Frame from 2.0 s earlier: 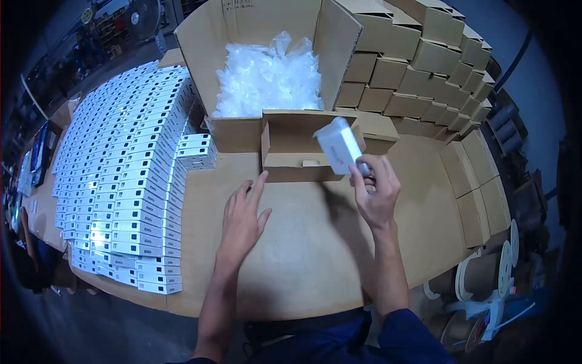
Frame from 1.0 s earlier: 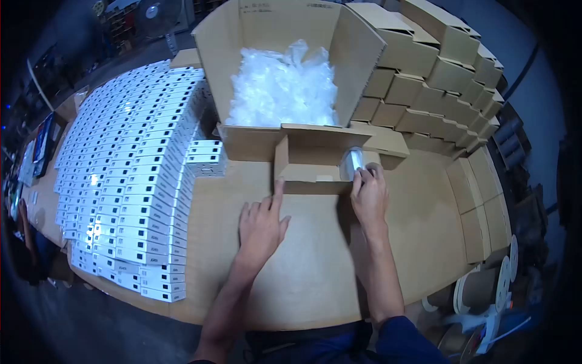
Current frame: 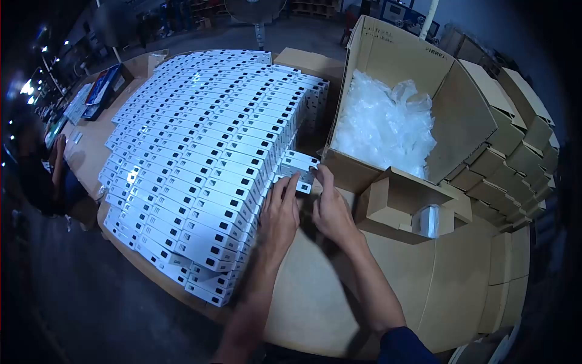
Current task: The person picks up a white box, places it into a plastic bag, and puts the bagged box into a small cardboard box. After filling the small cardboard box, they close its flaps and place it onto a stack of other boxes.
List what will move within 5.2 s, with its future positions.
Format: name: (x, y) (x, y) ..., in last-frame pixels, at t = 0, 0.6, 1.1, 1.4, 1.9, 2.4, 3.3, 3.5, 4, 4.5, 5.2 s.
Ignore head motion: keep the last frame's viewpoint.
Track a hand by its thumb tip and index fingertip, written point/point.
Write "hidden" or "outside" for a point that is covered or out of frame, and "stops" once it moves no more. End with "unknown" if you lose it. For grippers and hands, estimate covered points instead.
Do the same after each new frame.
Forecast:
white box with logo: (298, 167) (349, 197) (441, 110) (428, 107) (436, 107) (440, 199) (385, 295) (386, 299) (401, 292) (440, 284) (396, 284)
clear plastic bag: hidden hidden hidden (401, 97) (419, 81) (422, 211) (379, 302) (374, 296) (386, 275) (379, 293) (373, 298)
left hand: (294, 200)/(296, 176) (345, 222)/(359, 208) (390, 106)/(396, 101) (403, 92)/(398, 89) (399, 67)/(392, 67) (426, 218)/(421, 201) (387, 292)/(386, 287) (389, 277)/(384, 271) (377, 299)/(374, 272) (375, 306)/(376, 290) (375, 309)/(373, 285)
right hand: (321, 200)/(321, 167) (370, 202)/(357, 179) (441, 114)/(434, 110) (421, 108)/(423, 103) (435, 97)/(429, 101) (442, 219)/(439, 217) (381, 311)/(381, 306) (384, 310)/(381, 308) (397, 298)/(391, 298) (446, 298)/(459, 283) (417, 299)/(409, 290)

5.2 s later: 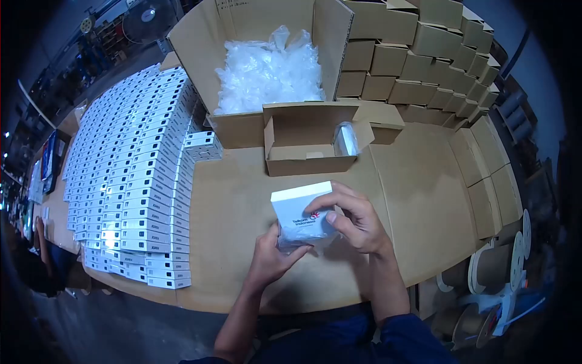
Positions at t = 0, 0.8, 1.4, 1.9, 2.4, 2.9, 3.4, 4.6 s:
white box with logo: (305, 211) (299, 206) (284, 213) (292, 225) (298, 233) (300, 234) (299, 229) (299, 228)
clear plastic bag: (303, 236) (292, 232) (284, 225) (291, 229) (297, 230) (300, 230) (296, 226) (295, 228)
left hand: (311, 247)/(297, 222) (296, 240)/(290, 222) (261, 221)/(267, 205) (264, 229)/(276, 219) (285, 230)/(289, 217) (279, 221)/(287, 221) (273, 216)/(281, 215) (297, 239)/(297, 220)
right hand: (329, 218)/(312, 212) (331, 212)/(305, 195) (308, 231)/(317, 207) (322, 221)/(319, 217) (327, 219)/(324, 212) (315, 233)/(309, 228) (312, 244)/(307, 230) (321, 239)/(321, 231)

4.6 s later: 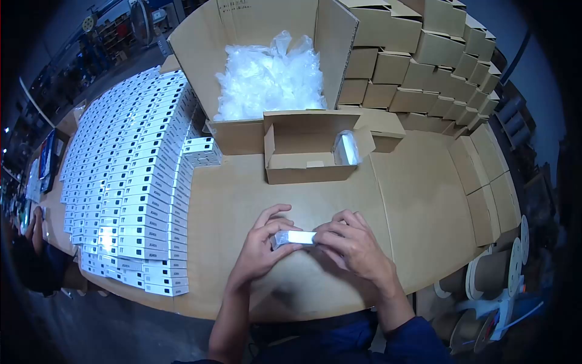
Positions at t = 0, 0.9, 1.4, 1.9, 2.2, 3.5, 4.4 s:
white box with logo: (299, 238) (337, 141) (338, 150) stops
clear plastic bag: (295, 238) (335, 138) (337, 148) stops
white box with logo: (198, 146) (198, 146) (198, 146) (198, 146) (197, 149) (306, 55) (313, 43)
left hand: (296, 249)/(297, 229) (273, 204)/(268, 168) (271, 205)/(268, 169) (207, 181)/(202, 167) (203, 175)/(197, 161) (251, 79)/(257, 66) (241, 23)/(236, 31)
right hand: (321, 249)/(320, 241) (345, 152)/(349, 145) (342, 155)/(345, 156) (251, 191)/(240, 168) (215, 163)/(205, 136) (294, 63)/(285, 56) (273, 52)/(302, 38)

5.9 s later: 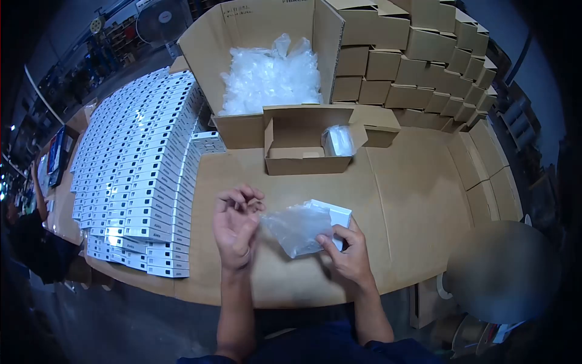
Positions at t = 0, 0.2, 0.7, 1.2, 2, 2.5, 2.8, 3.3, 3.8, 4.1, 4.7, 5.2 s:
white box with logo: (329, 223) (334, 217) (330, 224) (337, 222) (364, 198) (330, 205) (324, 203) (329, 190) (324, 200) (319, 214) (296, 215) (300, 225)
clear plastic bag: (295, 228) (303, 223) (308, 225) (308, 214) (316, 234) (310, 239) (311, 236) (314, 235) (306, 235) (313, 240) (296, 226) (298, 223)
left hand: (263, 220)/(244, 201) (289, 223)/(290, 201) (298, 214)/(293, 212) (299, 232)/(293, 214) (315, 241)/(306, 225) (316, 243)/(306, 219) (311, 245)/(305, 223) (309, 244)/(305, 229) (307, 242)/(305, 228) (307, 241)/(306, 224) (270, 223)/(280, 210) (272, 222)/(279, 201)
right hand: (319, 240)/(321, 235) (323, 234)/(326, 230) (321, 237)/(323, 235) (326, 227)/(325, 228) (371, 215)/(376, 207) (338, 227)/(336, 215) (326, 224)/(327, 207) (348, 196)/(339, 183) (344, 201)/(354, 191) (334, 205)/(341, 197) (323, 219)/(321, 214) (326, 224)/(325, 222)

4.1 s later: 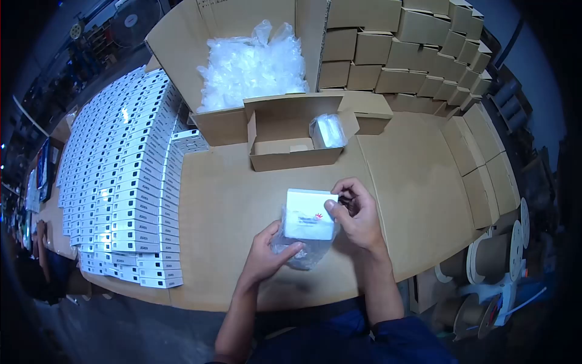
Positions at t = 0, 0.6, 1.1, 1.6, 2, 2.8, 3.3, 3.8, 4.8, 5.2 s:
white box with logo: (310, 215) (287, 216) (291, 228) (295, 231) (292, 226) (300, 229) (300, 189) (316, 123) (312, 133) (312, 133)
clear plastic bag: (306, 241) (287, 228) (289, 226) (293, 226) (290, 222) (297, 229) (296, 186) (315, 121) (312, 133) (312, 133)
left hand: (299, 243)/(297, 224) (259, 225)/(270, 209) (260, 226)/(267, 201) (282, 227)/(287, 216) (267, 218)/(282, 217) (287, 237)/(289, 223) (273, 207)/(260, 169) (262, 189)/(256, 152) (198, 169)/(183, 149) (187, 155)/(177, 133)
right hand: (327, 203)/(333, 194) (315, 219)/(313, 213) (319, 225)/(317, 223) (320, 214)/(320, 213) (312, 233)/(308, 222) (307, 235)/(307, 217) (321, 205)/(326, 197) (323, 142)/(328, 137) (276, 161)/(273, 142) (213, 153)/(202, 134)

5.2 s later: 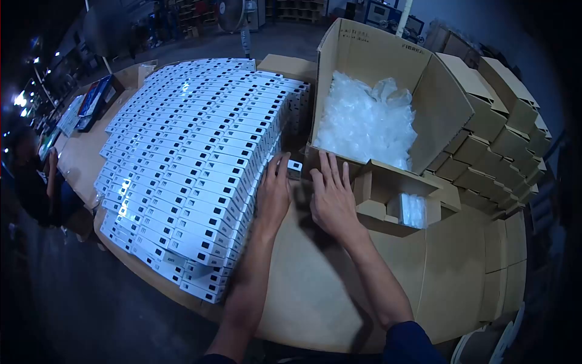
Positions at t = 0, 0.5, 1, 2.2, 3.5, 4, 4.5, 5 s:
white box with logo: (290, 167) (304, 180) (414, 120) (413, 222) (384, 278) (377, 286) (386, 283) (419, 266)
clear plastic bag: hidden hidden hidden (380, 256) (367, 283) (355, 294) (360, 276) (370, 295)
left hand: (284, 179)/(285, 154) (296, 205)/(301, 190) (385, 98)/(381, 90) (373, 239)/(368, 235) (367, 287)/(364, 279) (364, 277)/(357, 275) (368, 299)/(358, 267) (365, 307)/(367, 286)
right hand: (319, 194)/(317, 171) (319, 197)/(316, 177) (405, 130)/(401, 120) (419, 246)/(410, 238) (368, 297)/(374, 291) (366, 302)/(369, 296) (372, 299)/(375, 292) (429, 280)/(449, 268)

